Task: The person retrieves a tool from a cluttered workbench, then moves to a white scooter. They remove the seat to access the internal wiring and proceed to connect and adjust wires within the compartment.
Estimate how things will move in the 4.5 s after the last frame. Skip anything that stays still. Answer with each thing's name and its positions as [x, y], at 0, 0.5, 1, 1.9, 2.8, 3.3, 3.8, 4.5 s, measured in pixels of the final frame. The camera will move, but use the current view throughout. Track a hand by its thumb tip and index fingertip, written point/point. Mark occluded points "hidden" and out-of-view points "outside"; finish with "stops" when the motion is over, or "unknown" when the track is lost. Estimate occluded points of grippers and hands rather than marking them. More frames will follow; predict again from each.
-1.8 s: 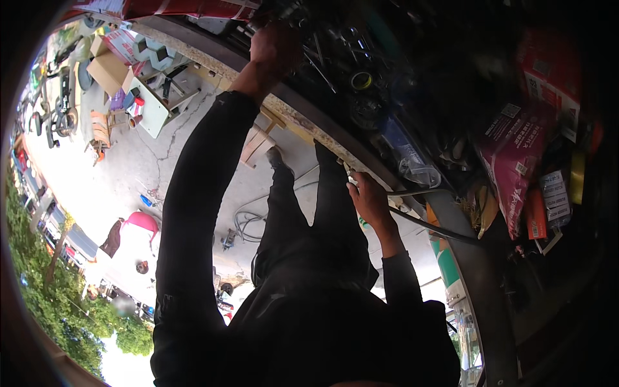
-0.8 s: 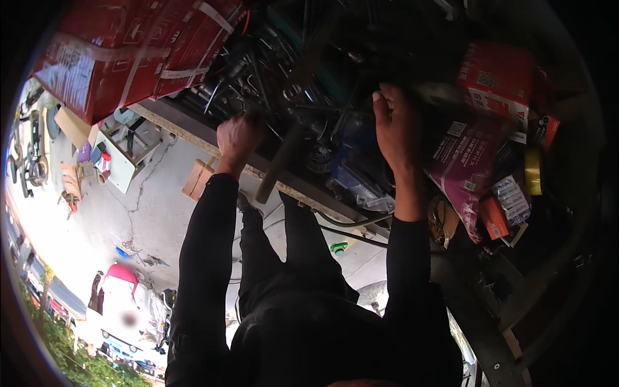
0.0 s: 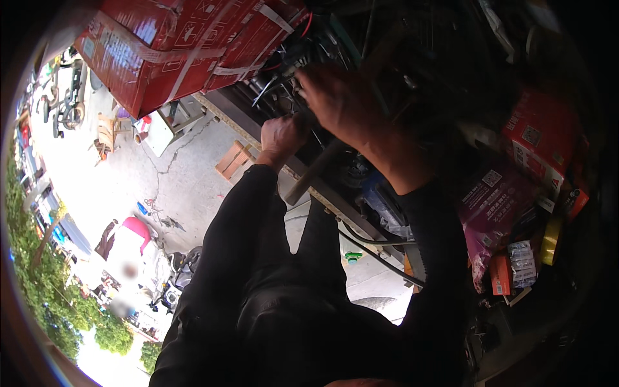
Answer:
long rusty metal pipe: [317, 169] [317, 169] [317, 169] [317, 169] [317, 169] [328, 169] [294, 122] [330, 121]
small screwdriver bit: hidden hidden hidden hidden hidden [273, 141] [244, 221] [250, 219]
left hand: [307, 125]/[298, 124] [312, 135]/[303, 135] [315, 134]/[308, 131] [319, 123]/[309, 122] [304, 120]/[300, 114] [278, 134]/[271, 140] [247, 219]/[244, 226] [253, 217]/[250, 225]
right hand: [307, 90]/[305, 78] [302, 93]/[300, 78] [328, 96]/[337, 80] [335, 80]/[341, 60] [265, 107]/[268, 90] [313, 181]/[331, 166] [291, 145]/[306, 135] [331, 150]/[344, 147]

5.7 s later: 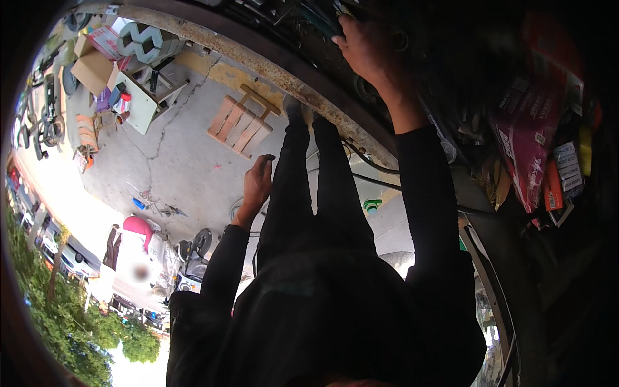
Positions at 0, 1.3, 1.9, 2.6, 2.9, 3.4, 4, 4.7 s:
black-handled screwdriver: hidden outside outside outside outside [248, 199] [214, 307] [209, 318]
small screwdriver bit: [270, 158] hidden hidden hidden hidden [247, 217] [217, 315] [212, 326]
flat rusty wrench with socket end: hidden [416, 30] [443, 25] [430, 31] [430, 31] hidden hidden hidden
left hand: [269, 162]/[270, 158] [309, 35]/[305, 30] [307, 35]/[303, 31] [313, 39]/[306, 33] [314, 30]/[311, 23] [252, 217]/[247, 211] [212, 316]/[211, 310] [212, 327]/[208, 323]
right hand: [333, 39]/[342, 29] outside [442, 7]/[447, 5] outside outside [219, 205]/[228, 204] [213, 317]/[212, 312] [207, 324]/[208, 321]

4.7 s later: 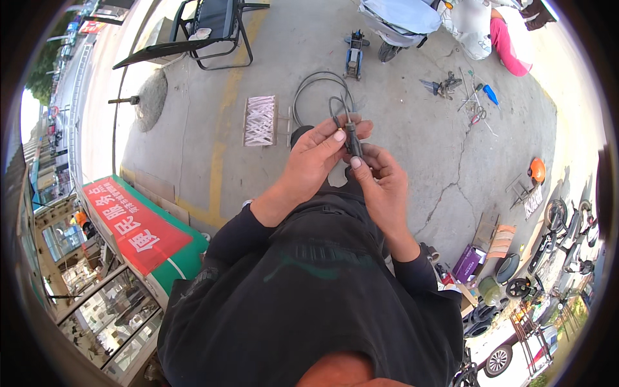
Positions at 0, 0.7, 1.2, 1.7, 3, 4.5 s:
black-handled screwdriver: [352, 138] [310, 27] outside outside outside outside
small screwdriver bit: [340, 129] hidden hidden hidden hidden outside
left hand: [339, 129]/[356, 115] [300, 18]/[311, 15] outside outside unknown
right hand: [355, 160]/[356, 151] [308, 31]/[311, 32] outside outside unknown

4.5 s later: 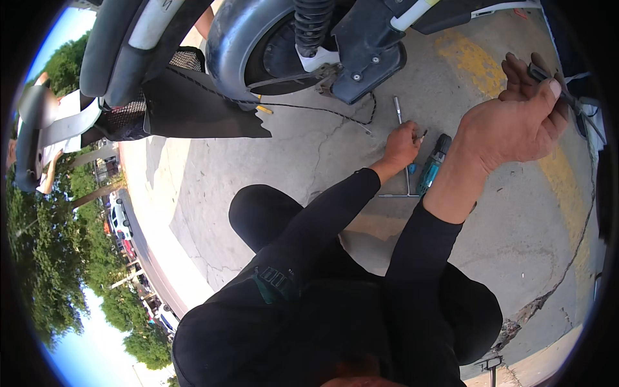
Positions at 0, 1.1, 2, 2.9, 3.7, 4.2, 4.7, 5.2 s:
black-handled screwdriver: [551, 85] [190, 48] [181, 35] hidden hidden [206, 53] hidden hidden
left hand: [421, 140]/[417, 131] [176, 39]/[187, 24] [169, 45]/[180, 24] [160, 43]/[169, 25] [179, 40]/[185, 27] [193, 34]/[180, 28] [189, 40]/[181, 32] [177, 42]/[172, 31]
right hand: [554, 85]/[551, 78] [212, 72]/[215, 57] [181, 53]/[198, 52] [181, 48]/[187, 41] [190, 49]/[196, 41] [207, 42]/[207, 44] [199, 47]/[201, 38] [190, 46]/[191, 33]

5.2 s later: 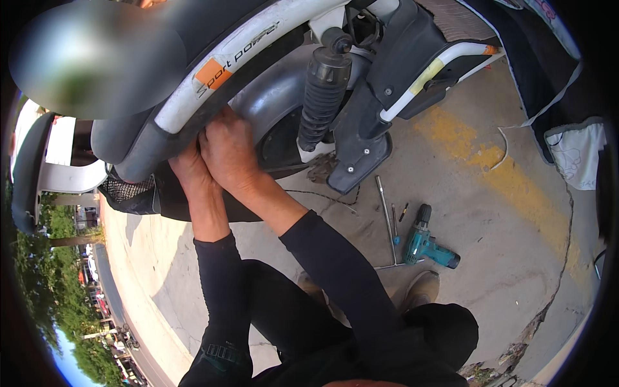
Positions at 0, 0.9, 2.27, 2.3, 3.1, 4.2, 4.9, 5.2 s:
dark gray scooter seat cushion: [189, 44] [189, 44] [189, 44] [189, 44] [189, 44] [189, 44] [213, 41] [198, 41]
left hand: [194, 117]/[189, 102] [205, 116]/[198, 103] [207, 111]/[189, 98] [208, 111]/[190, 98] [205, 114]/[188, 104] [206, 139]/[201, 131] outside outside
right hand: [205, 124]/[207, 111] [215, 122]/[213, 118] [209, 122]/[211, 116] [211, 122]/[213, 116] [209, 124]/[209, 117] [206, 139]/[209, 135] [205, 141]/[207, 143] [205, 144]/[205, 143]

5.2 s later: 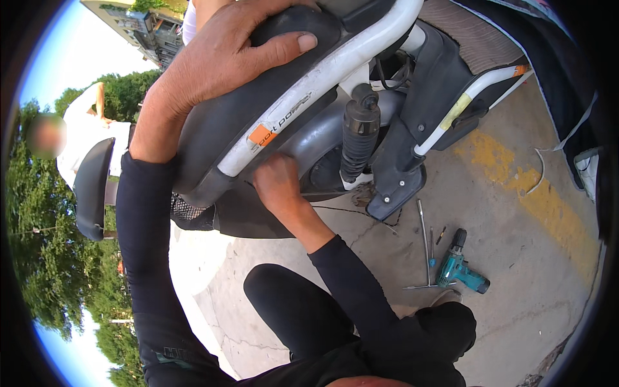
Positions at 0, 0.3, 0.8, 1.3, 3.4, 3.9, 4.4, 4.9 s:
black-handled screwdriver: [250, 182] [249, 183] [249, 185] [292, 210] [477, 225] hidden hidden hidden
dark gray scooter seat cushion: [247, 97] [243, 102] [238, 109] [216, 123] hidden [200, 49] stops
left hand: [323, 48]/[323, 7] [320, 43]/[315, 13] [317, 64]/[321, 9] [323, 57]/[323, 5] [226, 171]/[193, 163] [242, 191]/[212, 177] [220, 134]/[209, 140] [224, 117]/[216, 108]
right hand: [259, 171]/[258, 170] [256, 170]/[256, 169] [262, 178]/[262, 179] [306, 224]/[308, 216] [479, 236]/[484, 232] [478, 214]/[478, 205] [281, 24]/[266, 14] [294, 14]/[292, 13]

